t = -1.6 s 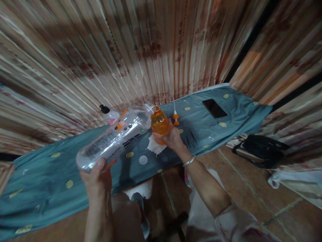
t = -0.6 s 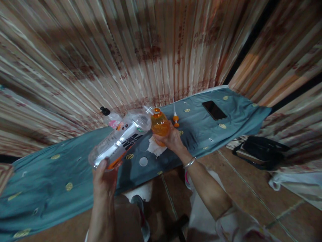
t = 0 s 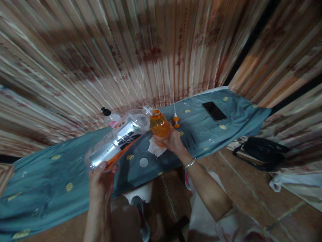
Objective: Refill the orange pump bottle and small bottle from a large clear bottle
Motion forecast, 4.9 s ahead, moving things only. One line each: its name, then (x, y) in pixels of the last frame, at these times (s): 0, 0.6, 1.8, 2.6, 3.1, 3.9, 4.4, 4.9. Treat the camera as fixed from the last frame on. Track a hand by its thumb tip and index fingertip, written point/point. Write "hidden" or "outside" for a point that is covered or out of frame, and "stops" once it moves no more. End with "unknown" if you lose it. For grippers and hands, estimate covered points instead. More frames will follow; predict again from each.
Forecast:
large clear plastic bottle: (119, 140) (117, 138) hidden (118, 139) (114, 140) (108, 142) stops
left hand: (107, 159)/(101, 151) (101, 153)/(97, 145) unknown

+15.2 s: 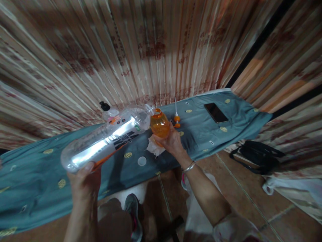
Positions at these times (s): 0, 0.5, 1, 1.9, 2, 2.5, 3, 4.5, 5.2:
left hand: (100, 158)/(88, 143) (98, 159)/(84, 143) (99, 158)/(83, 142) (99, 159)/(83, 144) (99, 159)/(83, 144) (99, 159)/(83, 143) stops

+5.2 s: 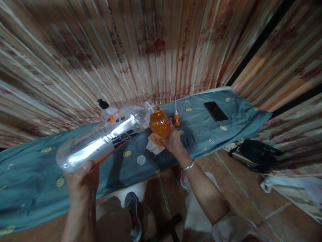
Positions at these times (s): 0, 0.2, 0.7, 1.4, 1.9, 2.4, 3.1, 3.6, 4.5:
left hand: (98, 158)/(81, 139) (97, 157)/(80, 140) (97, 157)/(79, 138) (98, 158)/(81, 141) (99, 157)/(81, 142) (99, 158)/(84, 144) stops

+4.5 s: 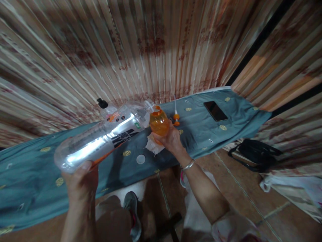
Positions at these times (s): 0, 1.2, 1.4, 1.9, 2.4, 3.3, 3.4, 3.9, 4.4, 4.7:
left hand: (98, 158)/(83, 144) (98, 157)/(78, 139) (98, 157)/(82, 143) (99, 158)/(84, 145) (98, 158)/(86, 145) unknown

